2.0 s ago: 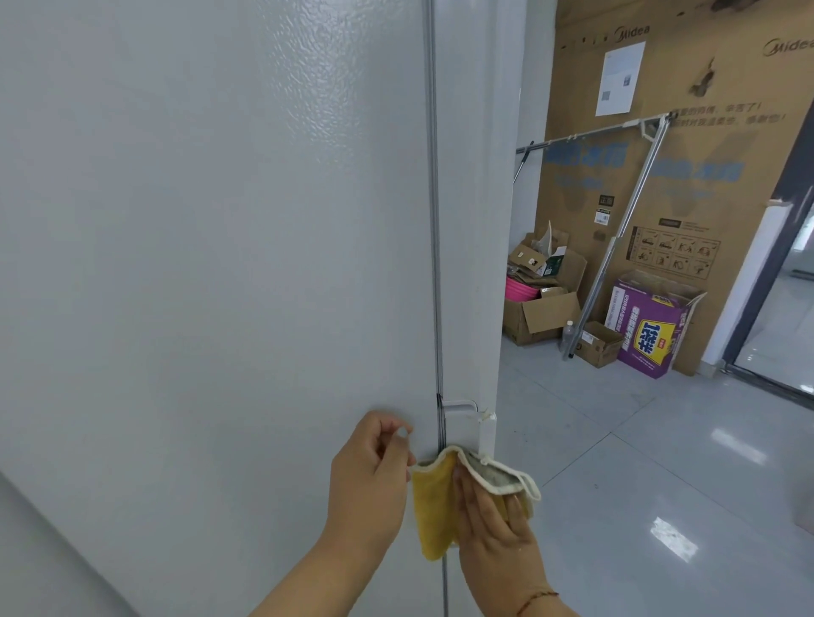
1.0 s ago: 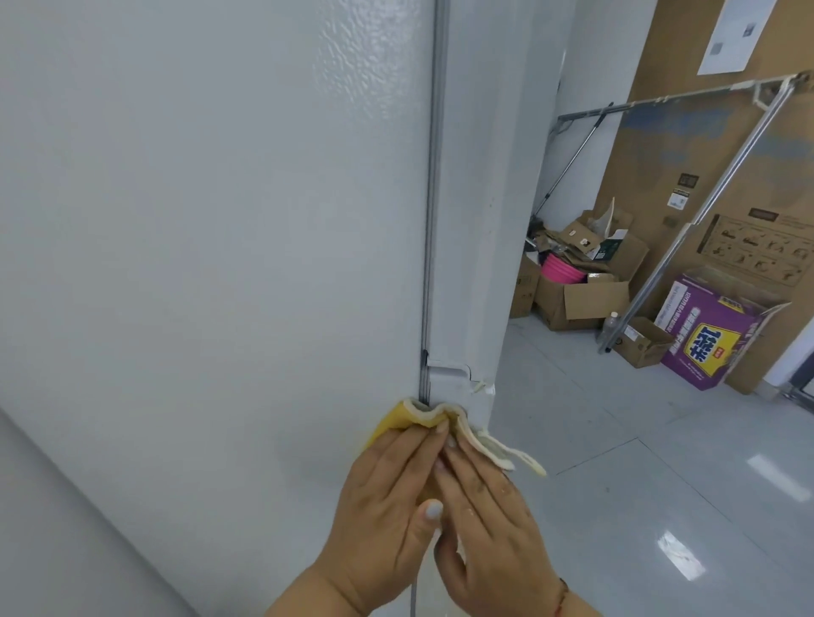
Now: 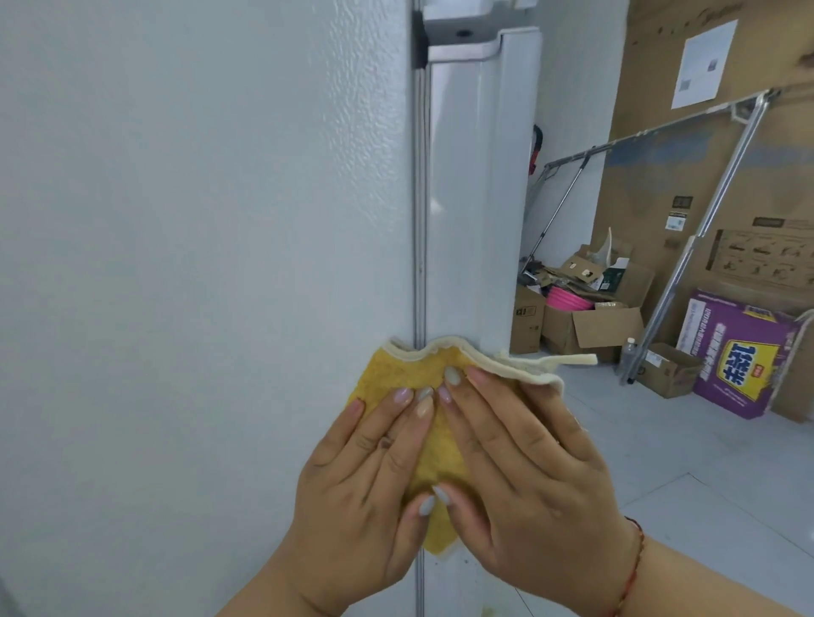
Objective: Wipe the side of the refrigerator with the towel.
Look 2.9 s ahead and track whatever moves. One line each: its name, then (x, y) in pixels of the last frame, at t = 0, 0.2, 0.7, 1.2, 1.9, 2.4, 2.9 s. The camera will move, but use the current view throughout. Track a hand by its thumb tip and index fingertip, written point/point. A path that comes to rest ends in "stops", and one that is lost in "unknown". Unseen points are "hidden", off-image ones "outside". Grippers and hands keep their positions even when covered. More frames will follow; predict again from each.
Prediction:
yellow and grey towel: (439, 426) (437, 487) (419, 420) (513, 212) (483, 499) outside outside
left hand: (429, 473)/(425, 388) (429, 529)/(420, 445) (420, 425)/(430, 340) (510, 212)/(460, 63) (473, 493)/(457, 430) (427, 587)/(413, 565) outside
right hand: (445, 458)/(452, 378) (441, 511)/(451, 435) (445, 401)/(452, 297) (613, 234)/(613, 116) (640, 481)/(531, 378) outside/(498, 600) outside

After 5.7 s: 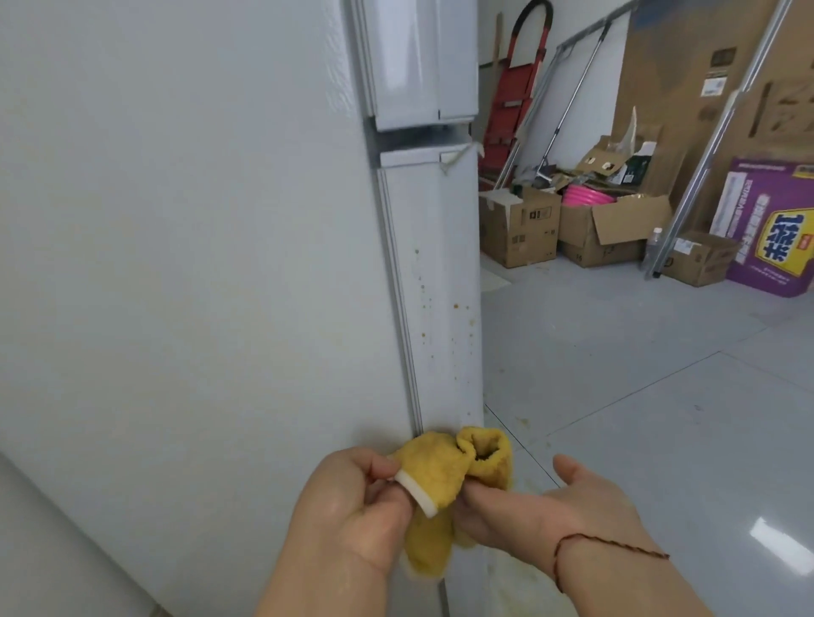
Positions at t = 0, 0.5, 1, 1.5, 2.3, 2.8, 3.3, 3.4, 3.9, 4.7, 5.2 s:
yellow and grey towel: hidden hidden (384, 176) (442, 474) (403, 526) outside (410, 591) (411, 587) (441, 403) (463, 414) (439, 478)

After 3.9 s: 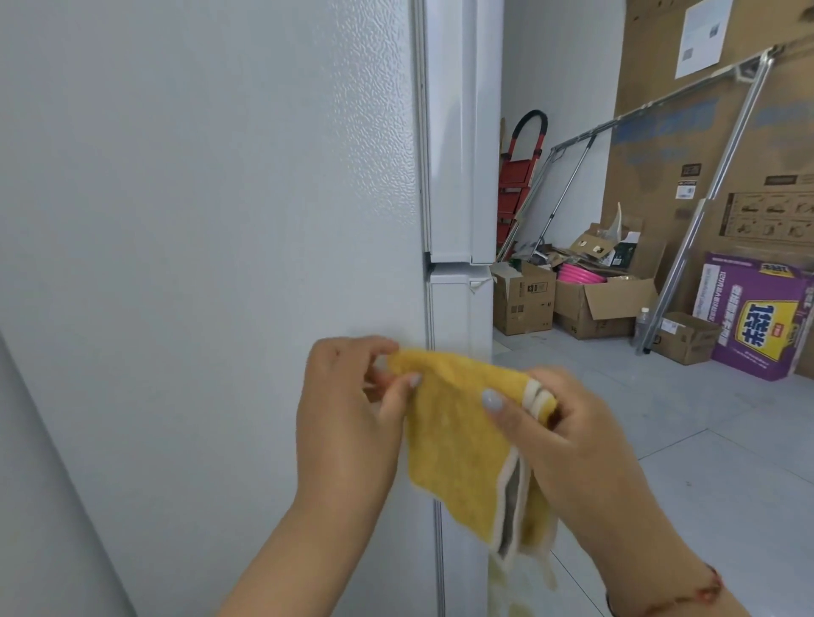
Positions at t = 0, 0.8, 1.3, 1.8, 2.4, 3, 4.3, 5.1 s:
yellow and grey towel: (468, 443) (475, 462) (459, 505) (426, 306) (436, 499) (447, 580) outside (457, 550)
left hand: (411, 367)/(406, 351) (469, 493)/(446, 426) (448, 498)/(452, 459) (338, 393)/(391, 380) (381, 481)/(423, 524) (426, 541)/(449, 588) outside (435, 553)/(441, 537)
right hand: (476, 388)/(514, 417) (514, 354)/(503, 367) (473, 452)/(466, 441) (452, 315)/(440, 298) (457, 517)/(428, 498) outside/(436, 588) outside (466, 584)/(454, 560)

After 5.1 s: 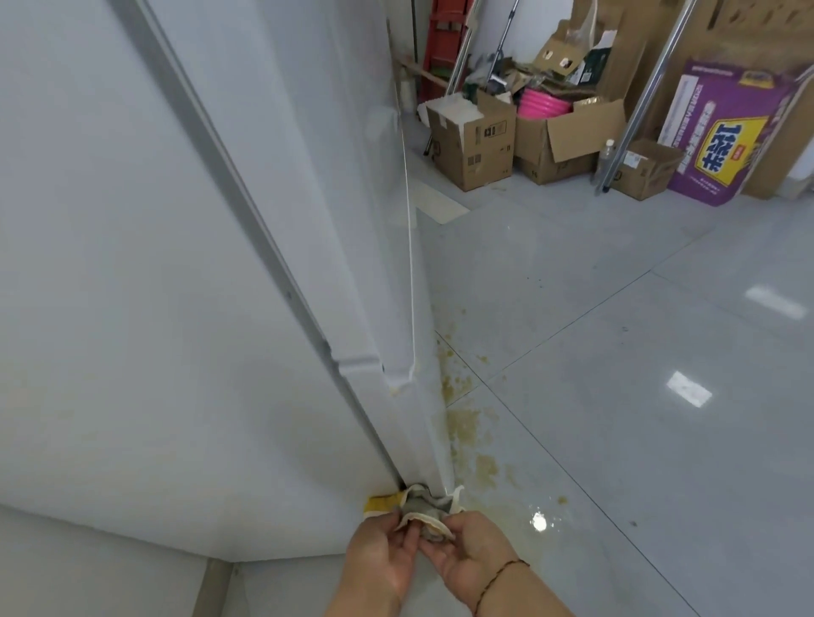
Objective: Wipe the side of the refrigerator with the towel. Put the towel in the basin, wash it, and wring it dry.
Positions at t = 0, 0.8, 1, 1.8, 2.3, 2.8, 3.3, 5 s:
yellow and grey towel: (422, 508) (371, 266) (670, 84) hidden hidden hidden hidden hidden
right hand: (432, 533)/(421, 514) (513, 330)/(439, 295) outside/(660, 164) unknown

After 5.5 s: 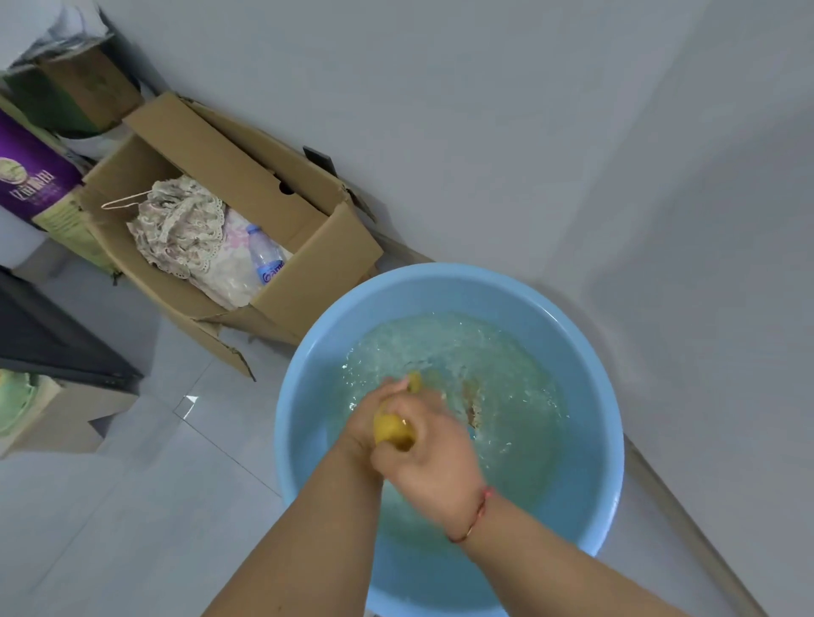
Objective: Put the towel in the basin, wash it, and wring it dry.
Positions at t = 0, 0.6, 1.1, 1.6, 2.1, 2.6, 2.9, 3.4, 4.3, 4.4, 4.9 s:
yellow and grey towel: (397, 424) (435, 392) (442, 378) (444, 390) (438, 368) (446, 378) (448, 384) (457, 373) (447, 417) (448, 421) (436, 356)
left hand: (407, 386)/(419, 388) (383, 363)/(391, 365) (460, 418)/(450, 382) (418, 336)/(451, 335) (396, 314)/(426, 306) (441, 343)/(428, 341) (459, 329)/(455, 348) (459, 295)/(485, 273) (411, 380)/(415, 382) (413, 384)/(419, 390) (439, 311)/(437, 327)
right hand: (376, 444)/(376, 437) (469, 383)/(487, 387) (452, 385)/(449, 378) (416, 402)/(409, 408) unknown

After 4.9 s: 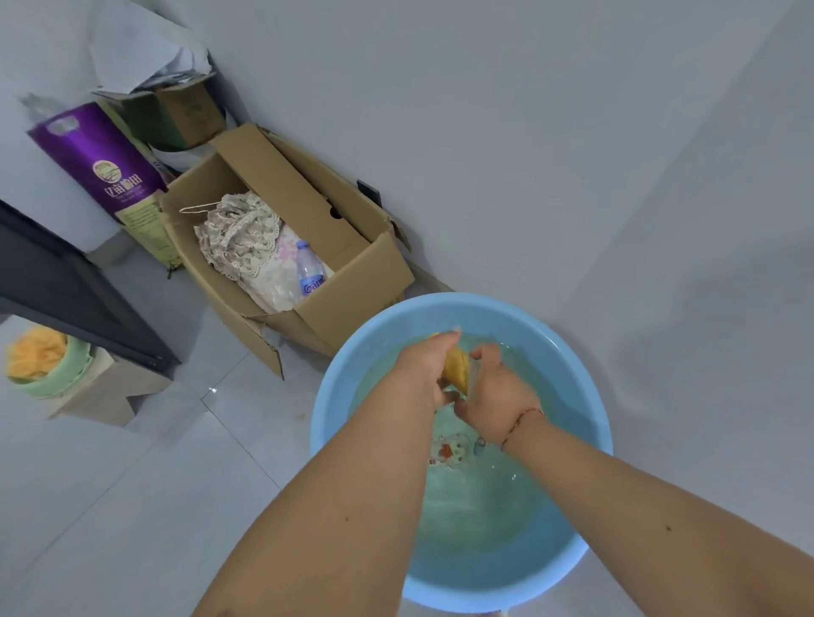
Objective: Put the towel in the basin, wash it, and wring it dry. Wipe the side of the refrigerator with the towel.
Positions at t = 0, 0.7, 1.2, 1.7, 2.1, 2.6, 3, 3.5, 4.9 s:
yellow and grey towel: (458, 369) (335, 350) (422, 341) (524, 250) (654, 537) hidden hidden hidden hidden
left hand: (465, 331)/(461, 345) (311, 403)/(317, 362) (440, 301)/(397, 307) (512, 85)/(540, 146) (786, 390)/(670, 287) unknown
right hand: (462, 397)/(473, 357) (392, 283)/(391, 286) (428, 273)/(438, 260) (594, 243)/(560, 245) outside unknown

